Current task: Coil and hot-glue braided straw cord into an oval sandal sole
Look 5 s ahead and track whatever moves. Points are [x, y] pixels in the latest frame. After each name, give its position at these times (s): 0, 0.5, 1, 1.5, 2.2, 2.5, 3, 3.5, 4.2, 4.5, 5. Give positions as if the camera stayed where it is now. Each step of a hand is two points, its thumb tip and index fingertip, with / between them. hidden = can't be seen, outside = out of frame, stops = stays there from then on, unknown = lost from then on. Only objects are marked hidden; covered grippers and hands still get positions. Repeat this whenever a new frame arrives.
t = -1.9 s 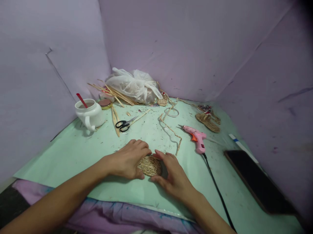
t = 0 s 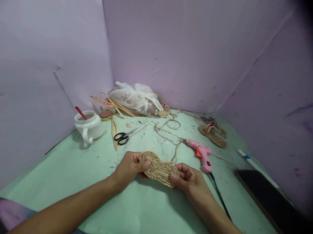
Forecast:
coiled straw sandal sole: [159, 170] [153, 177] [147, 160] [152, 169] [160, 174] [160, 174] [160, 174] [150, 181] [154, 162] [145, 145] [166, 190]
pink hot glue gun: [202, 153] [202, 153] [202, 153] [202, 153] [202, 153] [202, 153] [202, 153] [202, 153] [201, 152] [196, 151] [179, 143]
braided straw cord: [178, 144] [175, 153] [175, 143] [175, 143] [179, 152] [181, 154] [181, 153] [181, 153] [181, 153] [181, 153] [169, 166]
left hand: [154, 163]/[152, 169] [152, 162]/[154, 158] [153, 188]/[158, 187] [158, 210]/[157, 184] [155, 155]/[159, 148] [166, 182]/[167, 164] [156, 153]/[157, 149] [150, 157]/[149, 155] [153, 165]/[151, 167] [144, 147]/[147, 150] [164, 194]/[160, 196]
right hand: [167, 176]/[170, 174] [180, 184]/[171, 182] [155, 173]/[149, 168] [161, 164]/[153, 164] [186, 150]/[178, 149] [188, 150]/[182, 151] [180, 190]/[192, 202] [154, 203]/[162, 198] [198, 158]/[213, 173] [198, 157]/[200, 160] [167, 158]/[163, 149]

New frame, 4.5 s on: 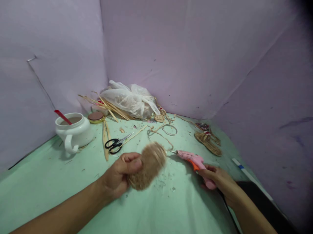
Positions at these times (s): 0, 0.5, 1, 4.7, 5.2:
coiled straw sandal sole: [147, 166] outside [175, 224] [169, 211] [168, 209]
pink hot glue gun: [195, 161] [181, 156] [166, 157] hidden hidden
braided straw cord: [164, 138] [171, 186] [158, 179] [161, 162] [160, 160]
left hand: [143, 164]/[146, 166] [169, 229]/[162, 227] [166, 221]/[167, 215] [157, 203]/[175, 184] [157, 203]/[175, 183]
right hand: [198, 168]/[199, 172] [171, 177]/[164, 163] [156, 180]/[156, 174] unknown

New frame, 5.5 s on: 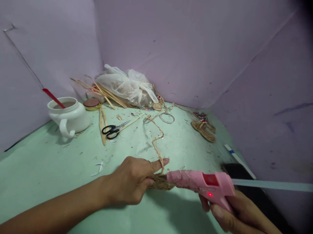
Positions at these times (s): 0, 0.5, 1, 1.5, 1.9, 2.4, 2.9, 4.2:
coiled straw sandal sole: [160, 182] [161, 174] [163, 173] [163, 173] [164, 173] [163, 173] [163, 172] [157, 178]
pink hot glue gun: hidden [216, 185] [203, 183] [204, 183] [202, 182] [207, 183] [206, 183] [207, 152]
left hand: [150, 179]/[167, 160] [151, 171]/[165, 155] [151, 171]/[164, 152] [151, 170]/[164, 152] [152, 171]/[164, 153] [150, 169]/[162, 150] [149, 166]/[161, 147] [148, 170]/[156, 155]

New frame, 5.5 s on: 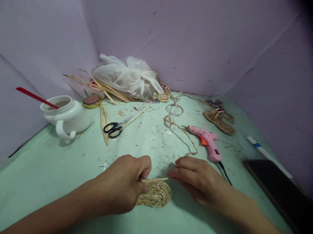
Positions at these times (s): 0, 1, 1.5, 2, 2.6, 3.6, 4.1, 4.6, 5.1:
coiled straw sandal sole: [153, 194] [157, 177] [158, 177] [158, 173] [159, 172] [157, 179] [158, 177] stops
braided straw cord: [192, 144] [199, 144] [199, 143] [200, 140] [203, 138] [185, 136] stops
left hand: [142, 186]/[139, 182] [159, 169]/[157, 165] [160, 170]/[155, 164] [162, 166]/[154, 159] [163, 165]/[154, 157] [150, 182]/[155, 171] [157, 193]/[161, 180] [149, 189]/[156, 158] [155, 189]/[160, 161]
right hand: [181, 176]/[167, 178] [190, 176]/[185, 176] [186, 175]/[182, 174] [186, 173]/[185, 176] [193, 171]/[190, 175] [175, 177]/[170, 160] [164, 181]/[157, 175] [173, 180]/[171, 165] [172, 181]/[171, 175]

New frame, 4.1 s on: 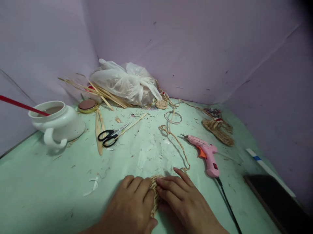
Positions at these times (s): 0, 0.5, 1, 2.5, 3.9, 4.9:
coiled straw sandal sole: [155, 194] [157, 193] [157, 192] [160, 192] [147, 206] [145, 214]
braided straw cord: [182, 150] [182, 150] [182, 150] [196, 157] [192, 154] [188, 156]
left hand: [153, 213]/[157, 197] [144, 208]/[153, 173] [150, 208]/[157, 175] [155, 196]/[160, 179] [137, 196]/[133, 201] [128, 161]/[128, 164]
right hand: [161, 200]/[154, 192] [171, 199]/[169, 182] [170, 201]/[169, 193] [181, 207]/[184, 216] [175, 188]/[170, 188] [177, 190]/[174, 182]

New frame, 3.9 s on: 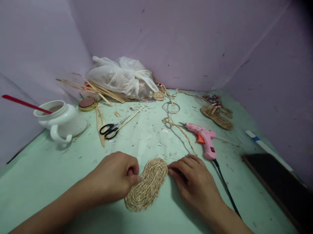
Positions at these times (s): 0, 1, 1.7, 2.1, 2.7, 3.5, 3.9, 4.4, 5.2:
pink hot glue gun: [204, 136] [204, 136] [204, 136] [203, 134] [218, 131] [211, 152] [213, 147] [208, 132] [199, 134]
left hand: [138, 177]/[135, 182] [128, 149]/[128, 152] [130, 142]/[114, 156] [135, 148]/[121, 159] [139, 149]/[127, 162] [212, 130]/[225, 140] [163, 105]/[163, 118] [162, 129]/[157, 138] [160, 136]/[158, 134]
right hand: [173, 169]/[169, 170] [174, 170]/[171, 165] [216, 138]/[220, 144] [202, 147]/[208, 149] [223, 151]/[206, 140] [231, 183]/[206, 171] [241, 184]/[213, 172] [204, 151]/[204, 146] [198, 150]/[197, 144]

